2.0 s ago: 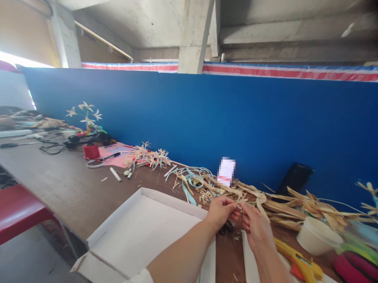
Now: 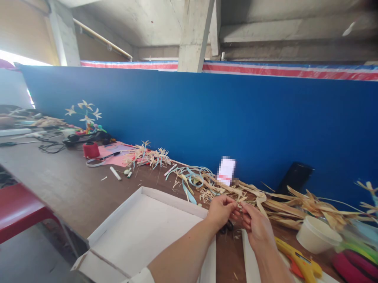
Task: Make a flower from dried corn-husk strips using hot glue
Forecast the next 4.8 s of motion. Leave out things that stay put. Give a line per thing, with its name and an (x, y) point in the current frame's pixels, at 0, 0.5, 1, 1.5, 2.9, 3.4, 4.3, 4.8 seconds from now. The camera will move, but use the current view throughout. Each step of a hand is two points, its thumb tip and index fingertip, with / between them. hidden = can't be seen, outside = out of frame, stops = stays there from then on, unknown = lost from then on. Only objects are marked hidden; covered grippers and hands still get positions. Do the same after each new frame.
left hand: (240, 203)/(236, 205) (240, 203)/(236, 205) (239, 201)/(236, 204) (244, 209)/(240, 211) (241, 210)/(241, 211) (241, 208)/(240, 210) (242, 206)/(239, 207) (240, 203)/(237, 204)
right hand: (242, 201)/(244, 207) (240, 201)/(242, 206) (247, 200)/(247, 202) (247, 200)/(247, 204) (253, 198)/(248, 202) (247, 202)/(246, 202) (249, 201)/(248, 204) (249, 199)/(247, 202)

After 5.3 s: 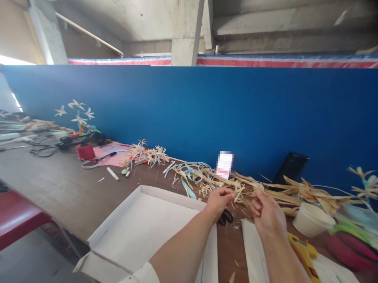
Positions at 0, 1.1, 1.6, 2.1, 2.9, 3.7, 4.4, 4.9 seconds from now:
right hand: (255, 189)/(256, 189) outside outside unknown

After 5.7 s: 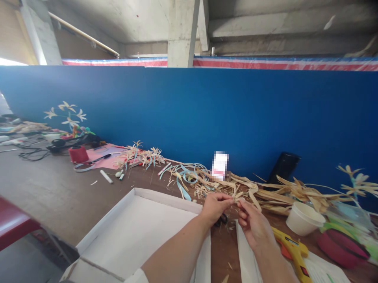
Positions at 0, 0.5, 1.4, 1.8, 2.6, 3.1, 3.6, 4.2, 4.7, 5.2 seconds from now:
yellow hot glue gun: (292, 247) (292, 247) (292, 247) (292, 247) hidden hidden (282, 220) (270, 217) (269, 217) (279, 218)

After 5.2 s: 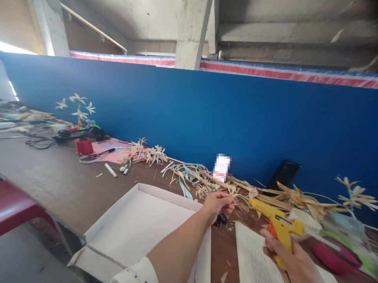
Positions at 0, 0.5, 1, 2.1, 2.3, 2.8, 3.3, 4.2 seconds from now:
yellow hot glue gun: (279, 221) (267, 218) (264, 218) (279, 226) (271, 224) (270, 223) stops
left hand: (235, 198)/(233, 199) (242, 210)/(241, 206) (241, 207)/(239, 205) (238, 202)/(236, 204) stops
right hand: (264, 230)/(266, 226) (258, 226)/(256, 217) (256, 228)/(254, 218) (264, 235)/(265, 233) (257, 234)/(261, 232) (256, 234)/(260, 234) (255, 232)/(259, 232) (254, 230)/(259, 233)

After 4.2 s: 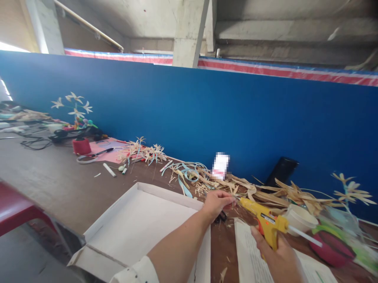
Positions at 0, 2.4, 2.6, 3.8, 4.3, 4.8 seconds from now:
yellow hot glue gun: (266, 218) (296, 255) stops

